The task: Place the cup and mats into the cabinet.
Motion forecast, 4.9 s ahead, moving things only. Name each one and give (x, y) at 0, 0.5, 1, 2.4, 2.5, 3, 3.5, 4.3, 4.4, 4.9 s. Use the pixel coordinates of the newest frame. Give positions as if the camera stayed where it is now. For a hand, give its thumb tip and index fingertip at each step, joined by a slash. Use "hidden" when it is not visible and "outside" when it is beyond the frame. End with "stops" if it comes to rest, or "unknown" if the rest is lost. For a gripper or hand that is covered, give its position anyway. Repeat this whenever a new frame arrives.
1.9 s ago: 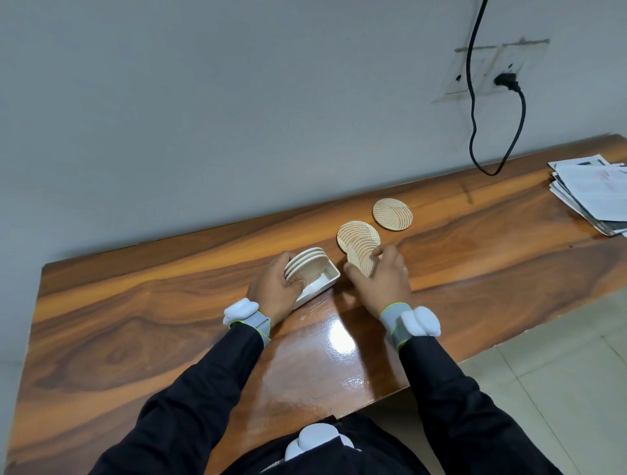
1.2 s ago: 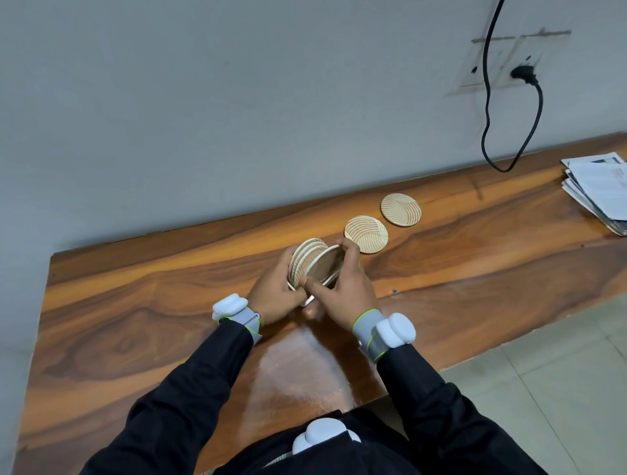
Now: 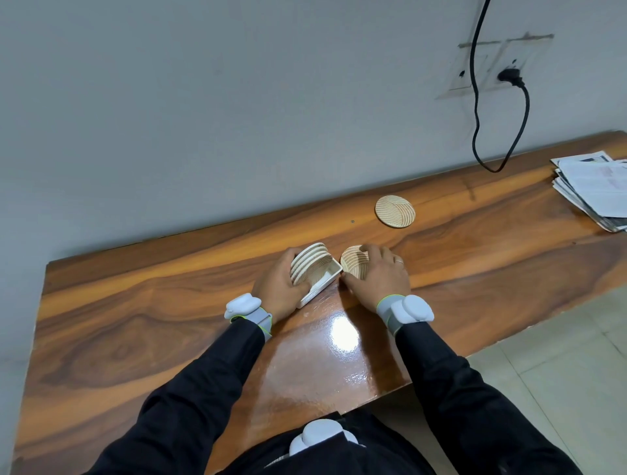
white coaster holder: (318, 276) (305, 285) (309, 283) (343, 265) (339, 267) (336, 271) (335, 295) (312, 385) (308, 407) outside
round patterned coaster: (357, 261) (319, 261) (326, 269) (344, 258) (342, 256) hidden hidden hidden hidden hidden
round patterned coaster: (395, 211) (395, 211) (395, 211) (381, 260) (366, 253) (345, 265) (331, 291) (310, 371) (309, 389) outside
left hand: (308, 284)/(309, 256) (308, 285)/(308, 248) (308, 292)/(310, 247) (337, 267)/(328, 243) (339, 266)/(330, 244) (333, 289)/(328, 245) (314, 316)/(304, 285) (302, 387)/(294, 331) (301, 397)/(294, 341) outside
right hand: (346, 273)/(363, 249) (302, 278)/(321, 229) (304, 281)/(326, 252) (362, 268)/(384, 243) (346, 262)/(367, 226) (328, 278)/(343, 240) (333, 307)/(329, 261) (307, 397)/(330, 359) (302, 411)/(330, 374) outside

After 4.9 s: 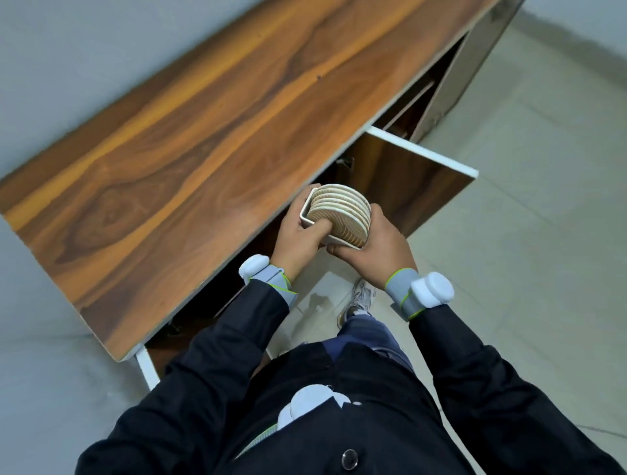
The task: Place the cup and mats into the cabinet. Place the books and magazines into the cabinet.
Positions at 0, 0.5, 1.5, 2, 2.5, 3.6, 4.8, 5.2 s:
white coaster holder: (334, 221) (340, 235) (306, 196) (296, 184) (307, 183) (307, 183) hidden hidden
round patterned coaster: (335, 223) (333, 242) hidden hidden hidden hidden hidden hidden
left hand: (324, 227)/(326, 191) (316, 248)/(321, 222) (287, 208)/(288, 207) (282, 207)/(280, 209) (300, 236)/(300, 231) (563, 91)/(548, 109) outside outside
right hand: (327, 246)/(356, 222) (325, 266)/(342, 246) (298, 216)/(314, 201) (285, 199)/(301, 184) (304, 230)/(303, 222) (566, 100)/(555, 105) outside outside

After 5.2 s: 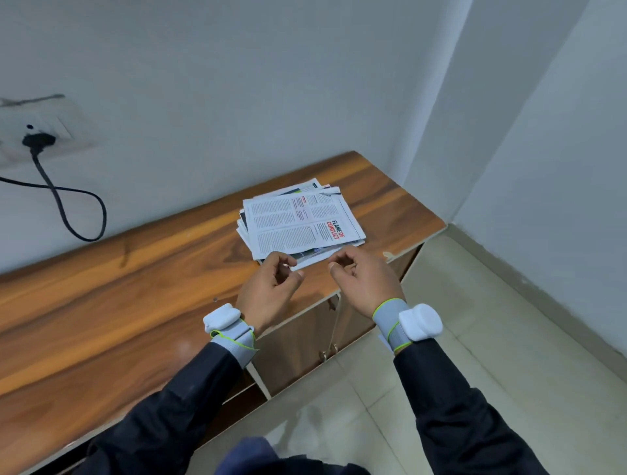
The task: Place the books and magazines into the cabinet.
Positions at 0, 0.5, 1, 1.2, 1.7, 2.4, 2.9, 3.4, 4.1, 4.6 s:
black magazine with Hindi text: (306, 256) (306, 256) (306, 256) (306, 256) (301, 253) (183, 248) (220, 268) (184, 299) (201, 244) (251, 247)
magazine with graduate cover and white text page: (302, 223) (302, 223) (302, 223) (302, 230) (271, 228) (161, 168) (214, 213) (223, 218) stops
left hand: (302, 269)/(296, 264) (297, 224)/(288, 205) (296, 205)/(290, 192) (291, 204)/(288, 198) (252, 197)/(251, 189) (139, 241)/(126, 248) (176, 269)/(171, 257) (132, 294)/(129, 284) (157, 254)/(153, 238) (225, 248)/(203, 236)
right hand: (332, 263)/(332, 263) (321, 218)/(320, 219) (320, 204)/(318, 201) (317, 209)/(314, 204) (268, 185)/(270, 196) (197, 205)/(192, 209) (238, 239)/(237, 229) (205, 257)/(210, 233) (227, 215)/(212, 203) (261, 224)/(266, 214)

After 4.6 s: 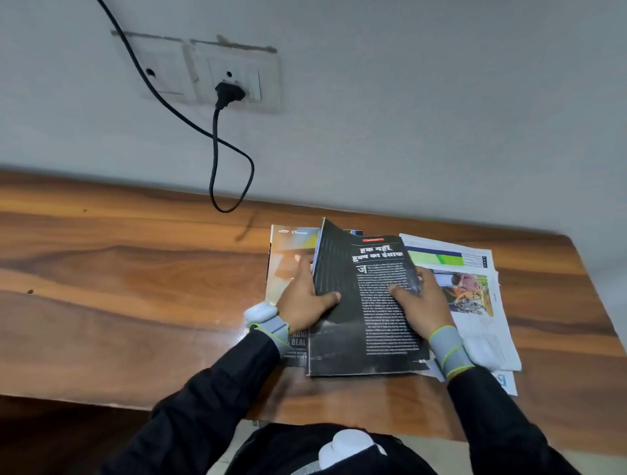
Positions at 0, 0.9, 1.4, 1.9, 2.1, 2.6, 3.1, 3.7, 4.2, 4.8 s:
black magazine with Hindi text: (366, 303) (454, 324) (374, 292) (305, 292) (305, 293) (292, 266) stops
blue magazine with elephant cover: (470, 313) (470, 313) (470, 313) (470, 313) (470, 313) (470, 313) (415, 311) (417, 309) (485, 266) (415, 299)
left hand: (340, 294)/(324, 263) (429, 303)/(422, 268) (344, 285)/(328, 257) (281, 292)/(256, 268) (284, 290)/(256, 244) (396, 292)/(394, 255) (408, 290)/(407, 259) (405, 286)/(413, 281) (447, 285)/(467, 275) (400, 282)/(387, 261)
right hand: (394, 285)/(406, 275) (496, 321)/(510, 315) (401, 280)/(413, 268) (331, 287)/(346, 252) (333, 291)/(352, 257) (436, 322)/(449, 304) (447, 334)/(461, 313) (451, 333)/(463, 313) (473, 320)/(472, 311) (424, 273)/(388, 266)

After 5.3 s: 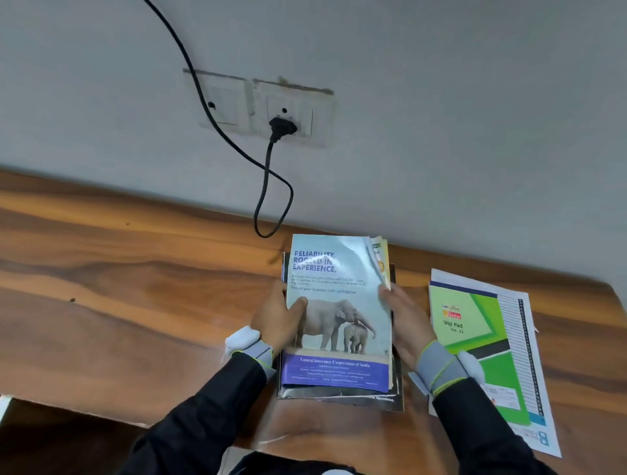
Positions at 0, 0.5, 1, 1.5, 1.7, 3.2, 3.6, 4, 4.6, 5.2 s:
blue magazine with elephant cover: (338, 313) (343, 326) (324, 255) stops
green slip pad: (475, 348) (475, 348) (475, 348) (479, 356) (462, 342) (364, 333) stops
magazine with luggage photo and printed table: (521, 357) (521, 357) (521, 357) (521, 357) (521, 357) (485, 362) (483, 348) (476, 354) (531, 319) (400, 344)
left hand: (301, 296)/(296, 295) (313, 307)/(302, 286) (426, 354)/(428, 325) (451, 341)/(436, 309) (426, 319)/(417, 294) (448, 355)/(449, 315) (447, 361)/(445, 311) (452, 334)/(433, 318) (509, 294)/(524, 291) (340, 329)/(382, 329)
right hand: (379, 286)/(367, 283) (373, 315)/(391, 294) (455, 342)/(472, 324) (486, 351)/(509, 332) (464, 334)/(475, 313) (531, 381)/(533, 371) (534, 355)/(525, 337) (518, 362)/(522, 346) (548, 330)/(603, 305) (438, 341)/(435, 326)

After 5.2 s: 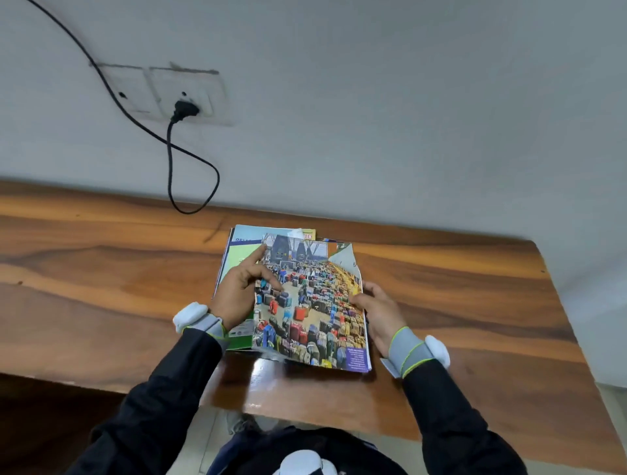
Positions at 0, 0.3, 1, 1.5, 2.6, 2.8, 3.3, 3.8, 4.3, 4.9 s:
magazine with luggage photo and printed table: (310, 302) (279, 292) (250, 285) (251, 292) (239, 240) (247, 239) (125, 355) outside outside outside
left hand: (250, 290)/(282, 285) (232, 270)/(215, 243) (250, 275)/(236, 261) (253, 279)/(240, 267) (233, 262)/(234, 243) (236, 270)/(235, 262) (129, 381)/(114, 373) outside outside outside
right hand: (349, 299)/(353, 287) (325, 291)/(328, 274) (292, 282)/(324, 266) (296, 287)/(301, 277) (279, 267)/(294, 253) (279, 275)/(302, 290) (185, 358)/(192, 350) outside outside outside

